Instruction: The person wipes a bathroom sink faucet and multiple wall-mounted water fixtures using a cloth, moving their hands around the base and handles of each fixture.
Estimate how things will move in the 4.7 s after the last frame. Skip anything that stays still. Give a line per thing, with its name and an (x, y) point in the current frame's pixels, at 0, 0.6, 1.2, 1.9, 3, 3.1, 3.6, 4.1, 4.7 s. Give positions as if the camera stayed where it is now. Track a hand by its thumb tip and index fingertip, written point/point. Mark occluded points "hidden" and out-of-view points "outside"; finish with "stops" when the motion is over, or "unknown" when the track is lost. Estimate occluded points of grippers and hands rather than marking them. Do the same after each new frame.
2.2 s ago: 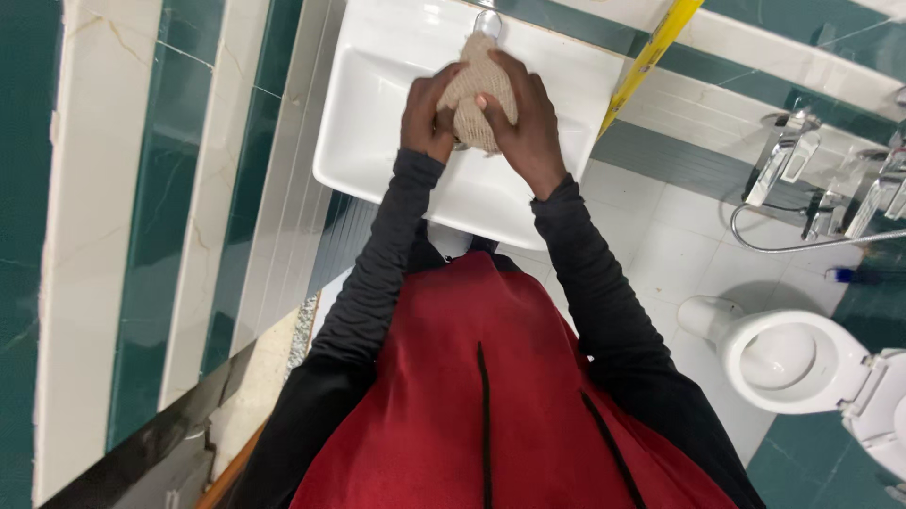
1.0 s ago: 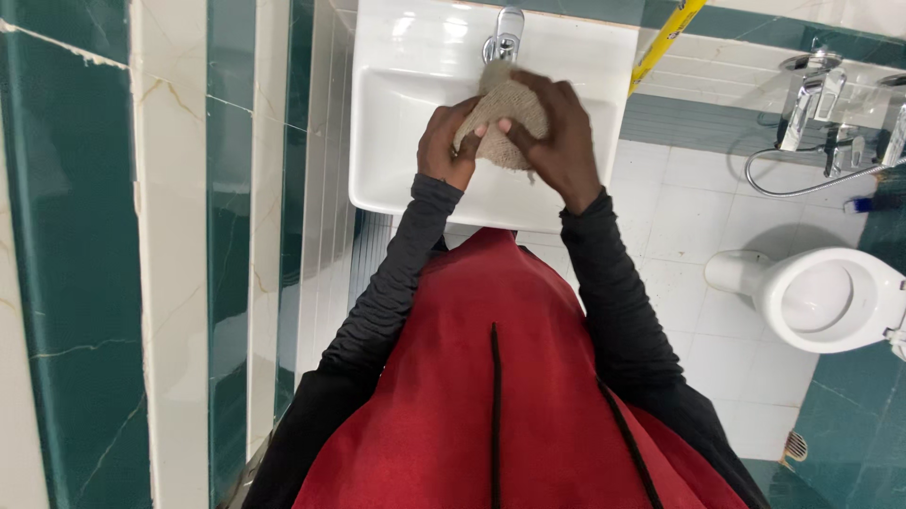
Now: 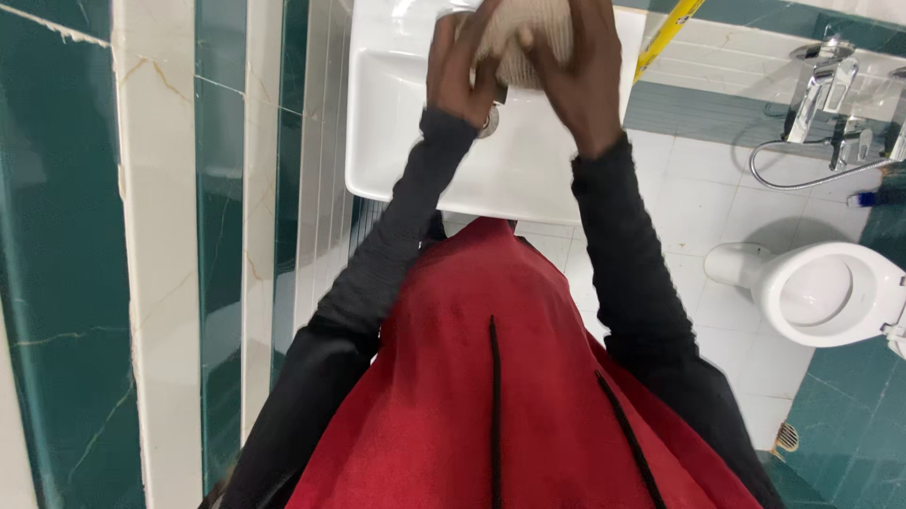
beige knitted cloth: (527, 34) (492, 110) (496, 93) (507, 73) (503, 124) (514, 85) (514, 85) (622, 271) (752, 273)
left hand: (484, 60)/(488, 12) (461, 123)/(475, 84) (466, 96)/(475, 60) (470, 82)/(484, 46) (467, 134)/(486, 96) (469, 111)/(485, 65) (478, 93)/(494, 60) (594, 257)/(594, 241) (741, 283)/(767, 254)
right hand: (522, 41)/outside (488, 120)/(511, 74) (500, 94)/(519, 51) (512, 83)/(531, 35) (512, 131)/(530, 87) (519, 104)/(546, 53) (510, 92)/(535, 42) (656, 272)/(673, 247) (803, 279)/(769, 244)

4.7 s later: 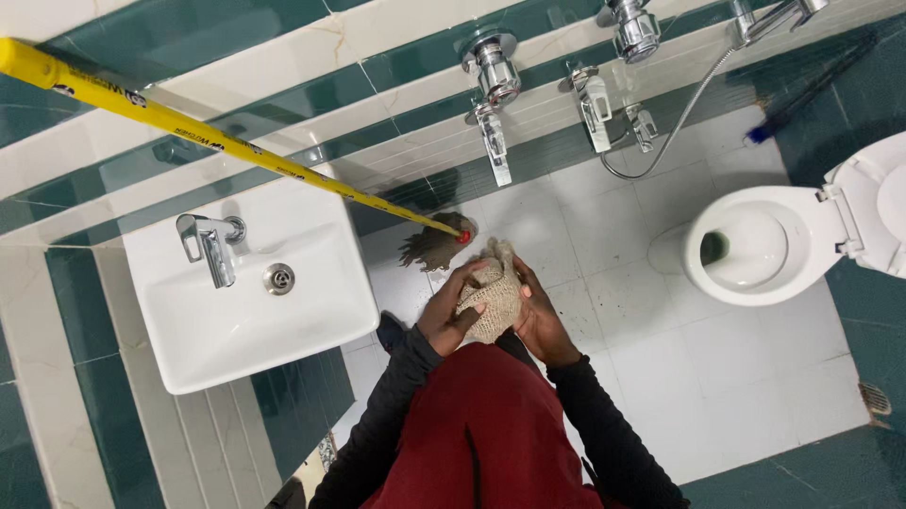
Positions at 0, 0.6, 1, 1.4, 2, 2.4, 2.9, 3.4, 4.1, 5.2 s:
beige knitted cloth: (490, 296) (507, 82) (512, 85) (491, 145) (500, 97) (513, 59) (503, 112) (505, 66) (494, 100) (495, 158)
left hand: (481, 311)/(486, 275) (489, 99)/(467, 65) (484, 104)/(480, 73) (466, 164)/(460, 133) (491, 113)/(470, 94) (495, 85)/(462, 48) (490, 127)/(473, 97) (492, 75)/(471, 42) (482, 117)/(463, 89) (495, 179)/(473, 150)
right hand: (528, 282)/(512, 255) (499, 88)/(532, 53) (503, 81)/(528, 56) (485, 145)/(508, 105) (498, 102)/(512, 81) (510, 62)/(533, 20) (501, 112)/(507, 95) (502, 60)/(519, 22) (490, 107)/(507, 72) (502, 168)/(498, 129)

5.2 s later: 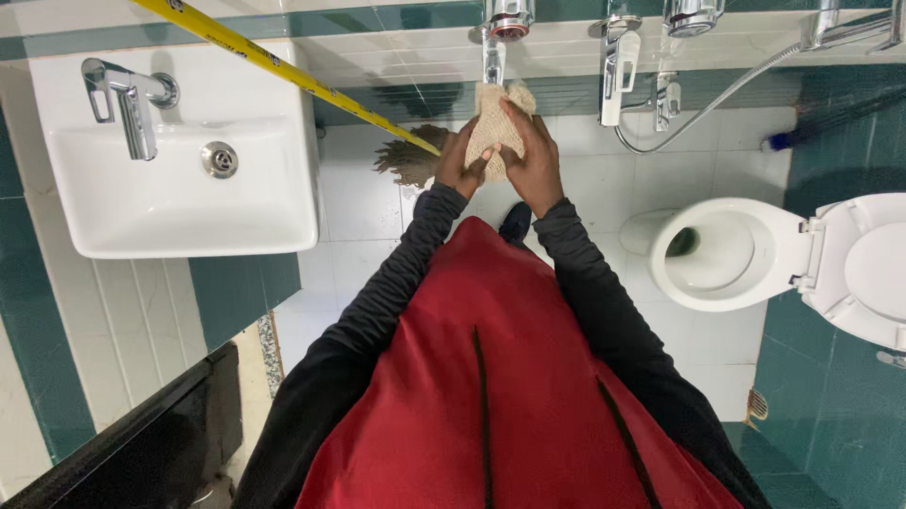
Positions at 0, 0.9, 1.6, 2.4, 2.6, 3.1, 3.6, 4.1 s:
beige knitted cloth: (497, 127) (498, 154) (489, 148) (495, 132) (535, 159) (714, 29) (648, 149) (633, 74)
left hand: (492, 149)/(476, 108) (482, 163)/(474, 137) (474, 160)/(469, 132) (475, 147)/(478, 116) (515, 164)/(509, 140) (674, 43)/outside (629, 160)/(619, 128) (603, 96)/(598, 63)
right hand: (500, 143)/(506, 97) (499, 163)/(511, 122) (490, 156)/(508, 117) (495, 143)/(516, 105) (534, 164)/(553, 120) (700, 31)/outside (647, 154)/(680, 114) (637, 88)/(671, 42)

